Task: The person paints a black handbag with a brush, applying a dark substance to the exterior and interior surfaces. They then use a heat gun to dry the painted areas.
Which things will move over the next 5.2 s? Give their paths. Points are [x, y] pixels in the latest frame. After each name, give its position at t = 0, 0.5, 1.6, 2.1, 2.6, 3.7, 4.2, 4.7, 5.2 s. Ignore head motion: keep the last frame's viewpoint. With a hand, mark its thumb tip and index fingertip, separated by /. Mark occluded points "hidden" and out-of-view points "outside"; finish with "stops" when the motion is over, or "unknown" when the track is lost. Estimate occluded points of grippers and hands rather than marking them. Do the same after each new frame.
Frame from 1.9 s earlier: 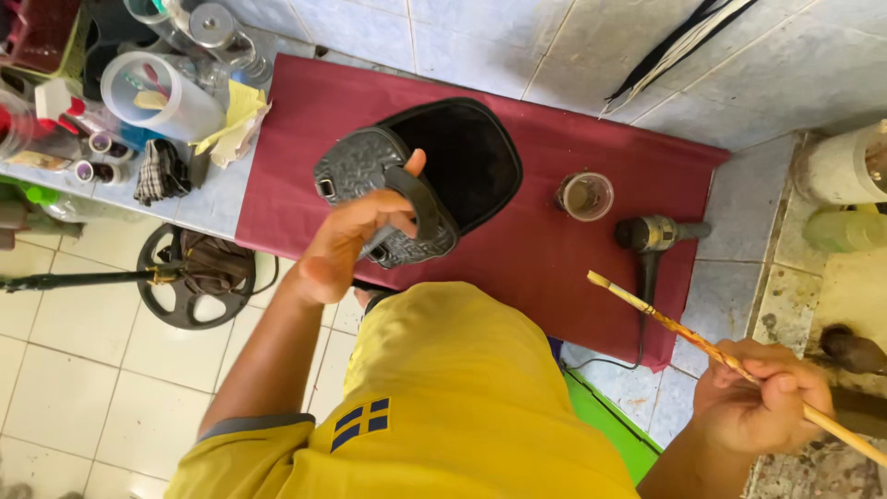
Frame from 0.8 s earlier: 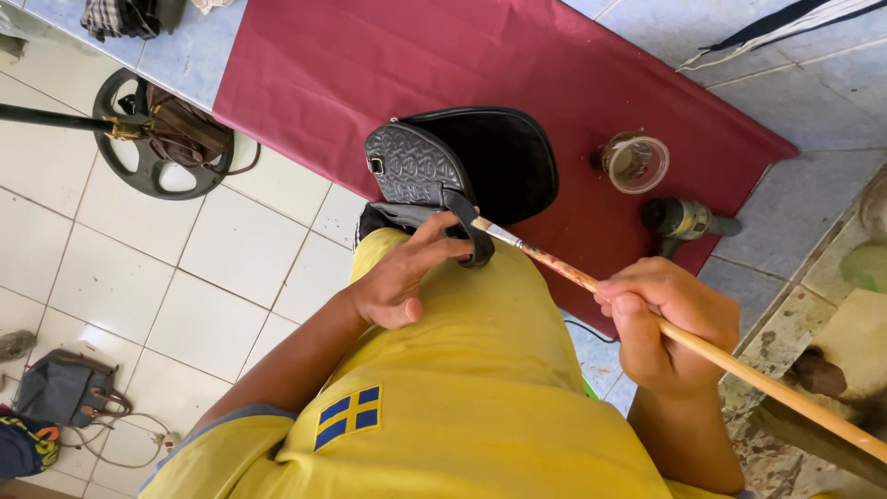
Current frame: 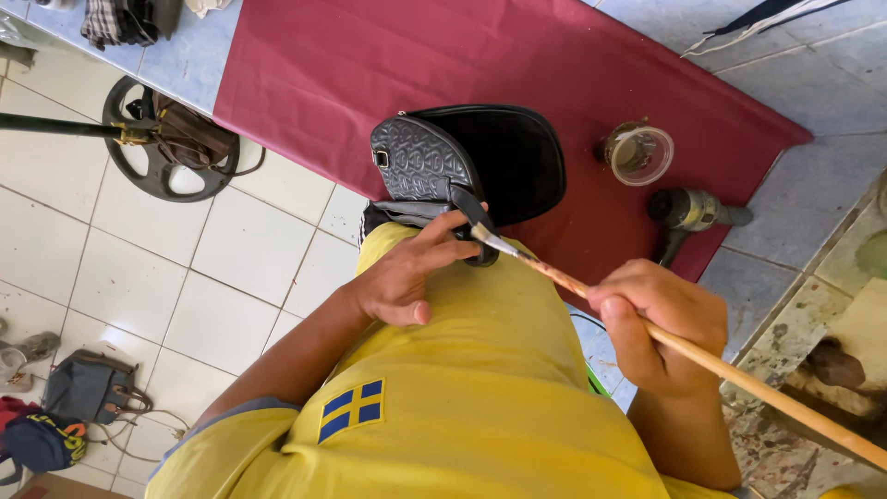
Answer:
black handbag: [460, 171] [458, 173] [463, 159] [458, 150] [463, 148] [458, 145] [465, 176] [462, 183] [463, 183]
wooden-handled paintbrush: [672, 341] [677, 336] [606, 355] [582, 354] [568, 353] [558, 341] [682, 319] [662, 314] [656, 303]
left hand: [426, 313]/[481, 250] [423, 318]/[481, 252] [365, 255]/[461, 194] [348, 233]/[448, 177] [340, 227]/[443, 179] [321, 199]/[429, 162] [405, 309]/[473, 244] [412, 326]/[471, 259] [414, 331]/[469, 260]
right hand: [611, 292]/[596, 305] [632, 292]/[611, 297] [576, 323]/[568, 313] [548, 318]/[542, 306] [540, 327]/[537, 312] [530, 305]/[523, 301] [679, 295]/[660, 295] [615, 274]/[595, 289] [602, 269]/[586, 286]

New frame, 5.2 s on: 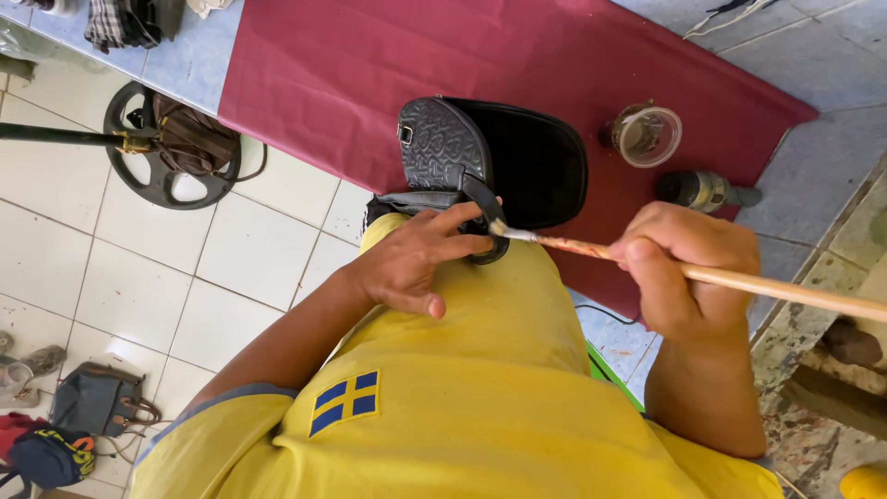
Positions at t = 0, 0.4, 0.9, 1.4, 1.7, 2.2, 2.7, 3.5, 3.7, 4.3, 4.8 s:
black handbag: [481, 164] [483, 163] [485, 163] [488, 163] [485, 164] [468, 166] [456, 166] [434, 176] [436, 175] [440, 175] [448, 171]
wooden-handled paintbrush: [689, 269] [695, 266] [701, 253] [698, 247] [688, 196] [664, 164] [637, 129] [508, 125] [526, 88] [552, 86] [589, 71]
left hand: [438, 312]/[487, 244] [443, 310]/[491, 242] [446, 313]/[495, 246] [447, 316]/[498, 250] [461, 329]/[504, 258] [459, 331]/[502, 259] [470, 336]/[509, 262] [478, 345]/[514, 267] stops
right hand: [632, 237]/[613, 257] [655, 237]/[631, 250] [675, 226]/[649, 240] [658, 215]/[634, 232] [623, 168]/[606, 195] [603, 144]/[594, 175] [527, 142]/[542, 172] [462, 169]/[487, 179] [465, 156]/[488, 173] [472, 137]/[497, 153] [500, 120]/[527, 148]

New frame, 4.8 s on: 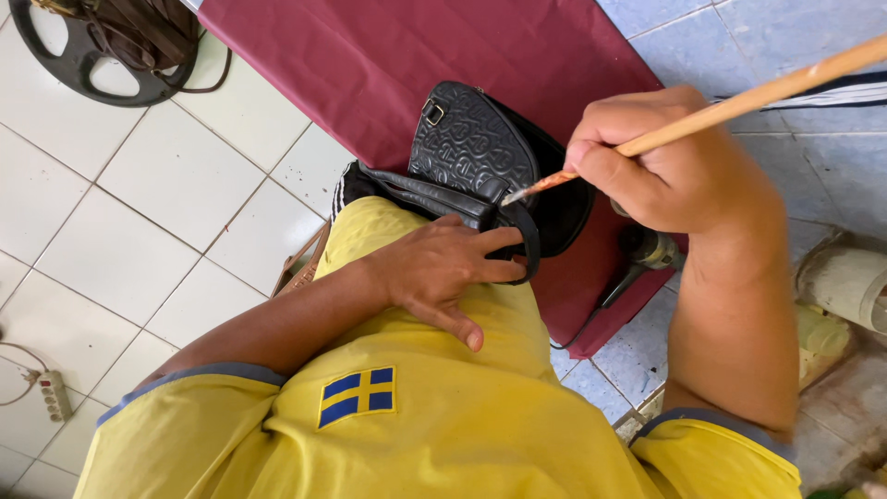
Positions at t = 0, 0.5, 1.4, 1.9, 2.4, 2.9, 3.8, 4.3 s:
black handbag: [485, 169] [494, 168] [501, 164] [521, 160] [525, 163] [520, 152] [505, 131] [505, 130]
wooden-handled paintbrush: [686, 126] [707, 147] [724, 226] [722, 293] [716, 320] [695, 342] [594, 325] [575, 347]
left hand: [482, 353]/[521, 278] [485, 347]/[523, 275] [482, 334]/[519, 266] [478, 318]/[517, 251] [457, 287]/[506, 225] [423, 235]/[487, 186] [338, 157]/[455, 133] [327, 135]/[452, 115]
right hand: [577, 141]/[589, 177] [619, 149]/[629, 192] [678, 198]/[656, 225] [678, 258]/[652, 270] [681, 279]/[652, 280] [669, 293]/[642, 284] [575, 296]/[564, 280] [551, 302]/[537, 288]

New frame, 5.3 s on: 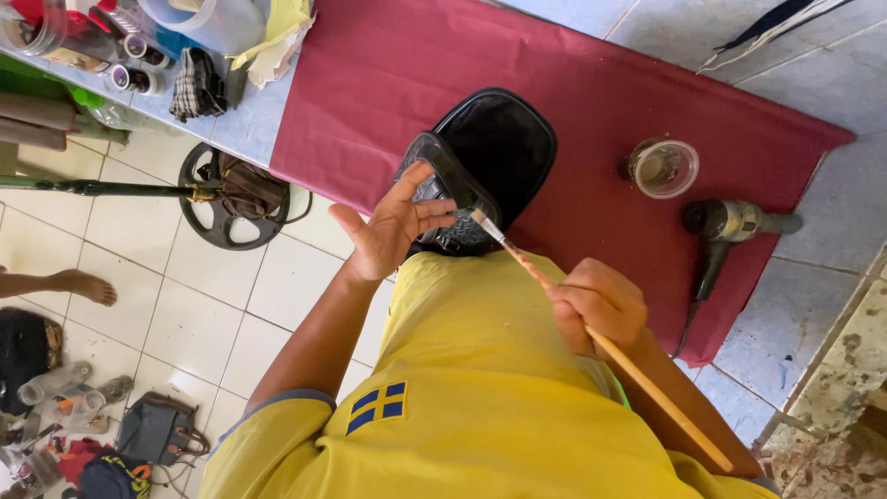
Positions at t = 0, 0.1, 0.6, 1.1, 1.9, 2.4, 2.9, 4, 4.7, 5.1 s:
black handbag: [478, 166] [476, 164] [461, 122] [463, 161] [466, 159] [465, 154] [443, 130] [460, 157] [468, 160] [473, 159]
wooden-handled paintbrush: [596, 335] [609, 300] [555, 127] [546, 151] [622, 150] [734, 221] [732, 234] [687, 206] [689, 196] [690, 193]
left hand: [328, 219]/[433, 167] [314, 224]/[427, 158] [373, 273]/[444, 151] [471, 264]/[486, 247] [436, 194]/[440, 156] [446, 160]/[441, 141] [420, 123]/[419, 110] [420, 145]/[424, 144] [431, 150]/[431, 151] [433, 152]/[433, 153]
right hand: [555, 303]/[551, 295] [590, 310]/[581, 274] [510, 164]/[540, 161] [521, 175]/[538, 182] [571, 173]/[592, 173] [735, 209]/[727, 189] [716, 210]/[724, 211] [674, 188]/[678, 188] [673, 181]/[676, 180] [667, 181]/[669, 180]

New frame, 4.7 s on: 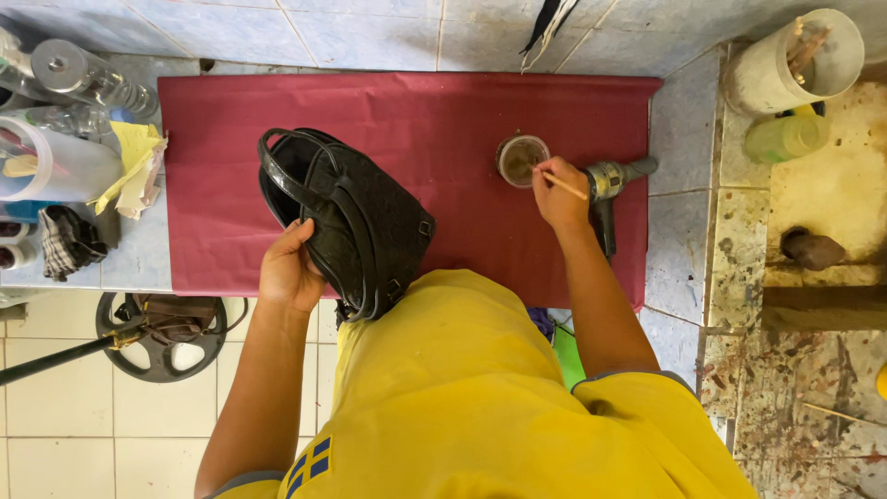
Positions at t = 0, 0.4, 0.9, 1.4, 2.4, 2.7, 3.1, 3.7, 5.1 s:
black handbag: [349, 219] [358, 215] [367, 213] [373, 215] stops
wooden-handled paintbrush: [552, 179] [552, 176] [553, 187] [564, 205] [562, 201] [567, 205] [565, 210] [570, 214] [492, 257]
left hand: [310, 224]/[311, 224] [317, 223]/[318, 223] [331, 214]/[331, 215] [336, 213]/[336, 215] [343, 210]/[346, 212] [348, 209]/[351, 211] [353, 209]/[356, 209] [357, 212]/[362, 211] [361, 220]/[365, 219]
right hand: [534, 171]/[536, 170] [530, 172]/[531, 171] [529, 178]/[528, 178] [549, 191]/[549, 188] [551, 186]/[550, 185] [554, 189]/[553, 190] [552, 194]/[552, 192] [555, 197]/[555, 196] [465, 242]/[468, 245]

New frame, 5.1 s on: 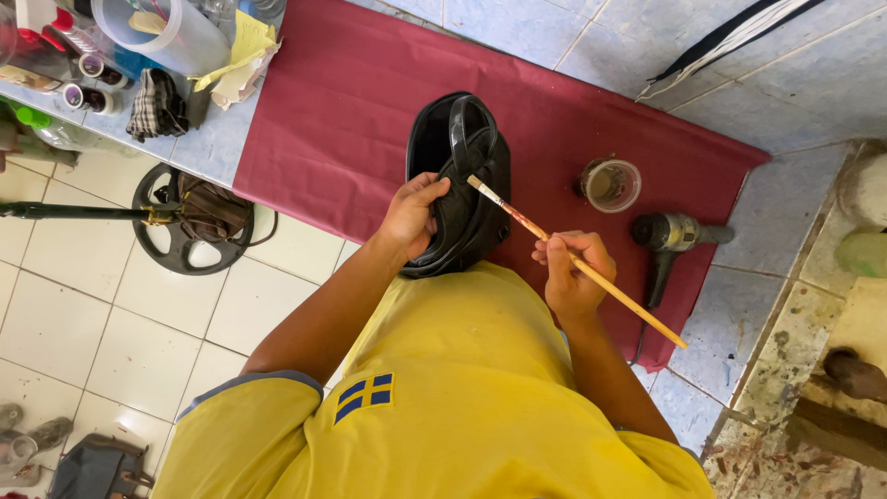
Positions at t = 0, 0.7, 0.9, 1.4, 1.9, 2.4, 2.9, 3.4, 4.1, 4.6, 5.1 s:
black handbag: [459, 184] [461, 184] [463, 184] [463, 186] [464, 184] [465, 185] [465, 185] [468, 187] [481, 195] [485, 199] [485, 202]
wooden-handled paintbrush: [574, 259] [577, 264] [569, 263] [551, 270] [563, 260] [566, 254] [567, 284] [590, 273] [618, 291] [627, 285] [625, 286]
left hand: [446, 182]/[448, 183] [450, 182]/[452, 184] [455, 181]/[456, 183] [457, 184]/[457, 185] [459, 185]/[460, 186] [462, 186]/[461, 186] [459, 184]/[460, 185] [465, 194]/[465, 193] [478, 212]/[479, 211] [487, 217]/[487, 215] [488, 218]/[489, 218]
right hand: [553, 235]/[553, 240] [558, 240]/[555, 249] [556, 239]/[555, 245] [530, 242]/[537, 247] [542, 225]/[549, 233] [545, 221]/[549, 230] [542, 242]/[545, 258] [554, 231]/[560, 244] [577, 239]/[585, 258] [584, 231]/[591, 249] [575, 233]/[581, 250]

